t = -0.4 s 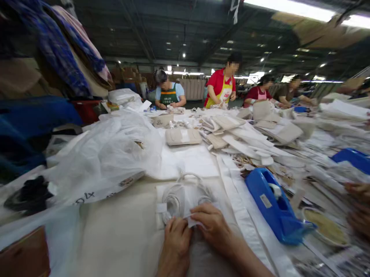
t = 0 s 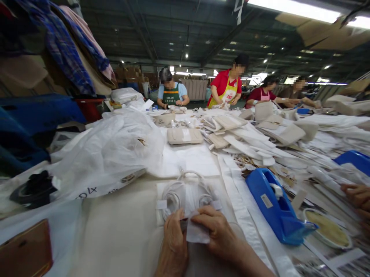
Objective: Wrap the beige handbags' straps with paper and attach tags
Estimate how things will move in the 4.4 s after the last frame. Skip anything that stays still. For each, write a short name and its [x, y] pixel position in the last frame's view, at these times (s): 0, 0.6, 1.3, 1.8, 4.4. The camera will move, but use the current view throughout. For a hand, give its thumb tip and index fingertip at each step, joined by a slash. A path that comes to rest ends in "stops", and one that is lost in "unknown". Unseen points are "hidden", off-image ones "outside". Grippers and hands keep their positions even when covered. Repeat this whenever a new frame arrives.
translucent white paper strip: [194, 219] [192, 237] [192, 252] [197, 265] outside
left hand: [181, 228]/[183, 211] [182, 229]/[182, 208] [181, 227]/[188, 214] [194, 240]/[204, 228] outside/[204, 248]
right hand: [200, 231]/[189, 223] [196, 265]/[188, 262] outside outside outside

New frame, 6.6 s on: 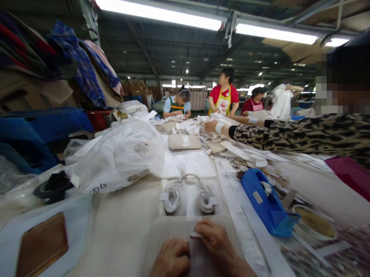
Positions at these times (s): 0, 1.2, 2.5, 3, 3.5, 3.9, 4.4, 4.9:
translucent white paper strip: [195, 242] [197, 240] hidden hidden [197, 230] stops
piece of clear tape: hidden hidden hidden [296, 224] [236, 222] [192, 220] [191, 224] [193, 221]
left hand: [190, 269]/[189, 270] [195, 258]/[199, 244] unknown
right hand: [196, 229]/[197, 240] [193, 231]/[196, 235] [279, 195]/[279, 202] [298, 231]/[297, 238] [249, 265]/outside [198, 218]/[200, 221] [197, 223]/[200, 228] [191, 217]/[192, 208]

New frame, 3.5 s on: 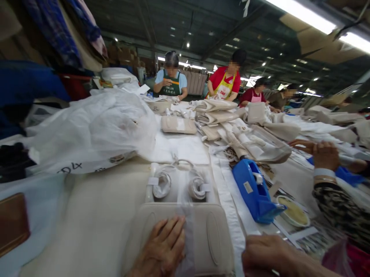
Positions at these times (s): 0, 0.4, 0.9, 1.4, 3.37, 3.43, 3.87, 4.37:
piece of clear tape: [228, 213] [183, 210] [182, 216] [183, 210] hidden hidden hidden hidden
piece of clear tape: hidden hidden hidden hidden [283, 226] [286, 230] [198, 212] [186, 208]
right hand: [244, 264]/outside [189, 209]/[191, 212] [188, 215]/[192, 220] [181, 206]/[182, 196] [284, 231]/[282, 236] [282, 236]/[280, 239] [206, 228]/[208, 235] [187, 206]/[189, 201]

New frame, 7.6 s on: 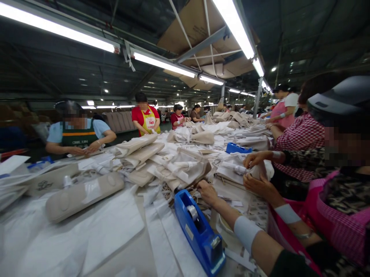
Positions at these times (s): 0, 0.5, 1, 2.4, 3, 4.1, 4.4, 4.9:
brown hang tag with string: hidden [209, 183] outside hidden hidden hidden hidden hidden
right hand: [195, 188]/[196, 189] [202, 164]/[201, 166] [159, 224]/[168, 217] unknown

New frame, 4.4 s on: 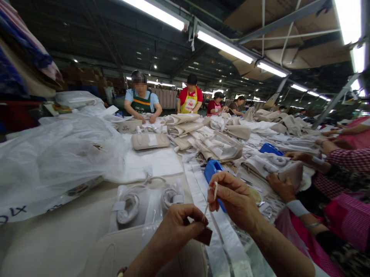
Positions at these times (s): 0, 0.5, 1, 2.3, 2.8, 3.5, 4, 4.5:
brown hang tag with string: [203, 235] [211, 249] hidden hidden hidden [171, 172] [161, 172] [161, 170]
left hand: [206, 226]/[208, 227] [211, 212]/[208, 218] unknown
right hand: [214, 186]/[213, 187] [208, 191]/[207, 194] [187, 231]/[185, 224] [164, 181]/[164, 184] [171, 182]/[166, 183] [173, 170]/[167, 169] [162, 163]/[163, 165] [160, 176]/[160, 168]

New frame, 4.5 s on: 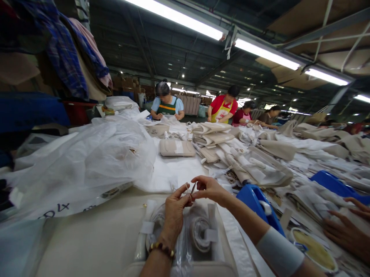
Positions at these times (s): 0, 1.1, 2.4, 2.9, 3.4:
brown hang tag with string: [193, 189] [187, 192] [188, 192] [196, 177] [209, 178]
left hand: [193, 194]/[189, 185] [186, 190]/[185, 193] [184, 192]/[184, 201] [187, 193]/[185, 186] [195, 201]/[201, 201]
right hand: [193, 197]/[191, 185] [188, 195]/[184, 188] [192, 186]/[187, 183] [193, 187]/[192, 188] [202, 182]/[203, 187]

